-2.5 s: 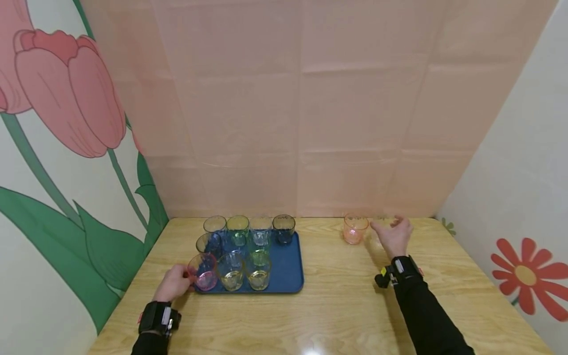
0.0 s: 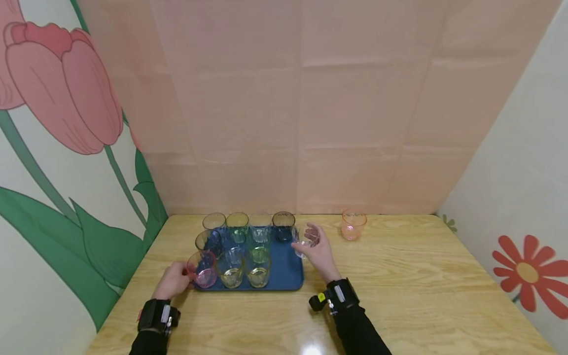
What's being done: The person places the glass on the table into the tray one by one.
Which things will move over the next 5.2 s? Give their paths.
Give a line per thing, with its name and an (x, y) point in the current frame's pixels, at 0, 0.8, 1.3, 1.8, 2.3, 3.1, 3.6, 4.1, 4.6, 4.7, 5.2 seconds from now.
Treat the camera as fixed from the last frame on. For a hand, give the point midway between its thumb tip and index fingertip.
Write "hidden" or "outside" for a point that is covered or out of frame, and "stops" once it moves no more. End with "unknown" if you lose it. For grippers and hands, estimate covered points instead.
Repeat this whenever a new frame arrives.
clear glass: (306, 241) (287, 247) stops
right hand: (315, 233) (300, 242) (298, 243) (298, 243) (309, 247) (356, 229) (373, 223) (371, 217) (367, 219) (365, 220) (358, 220)

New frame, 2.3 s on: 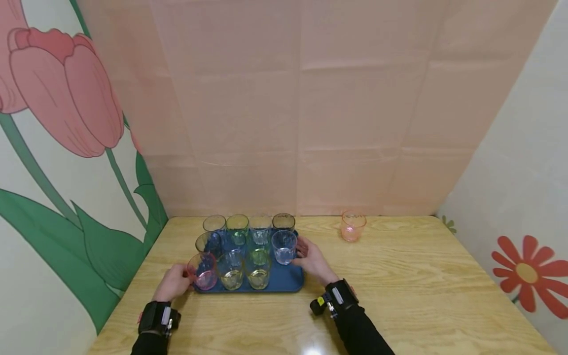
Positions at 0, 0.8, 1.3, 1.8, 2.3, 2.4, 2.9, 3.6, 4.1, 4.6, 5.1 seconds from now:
peach-pink glass: (353, 227) (353, 227) (353, 227) (353, 227) (351, 227) (350, 227) (344, 229) (326, 241) (307, 255) (297, 264) (290, 268)
right hand: (309, 249) (356, 230) (373, 224) (370, 219) (367, 220) (365, 221) (358, 221) (336, 233) (314, 248) (305, 257) (300, 264)

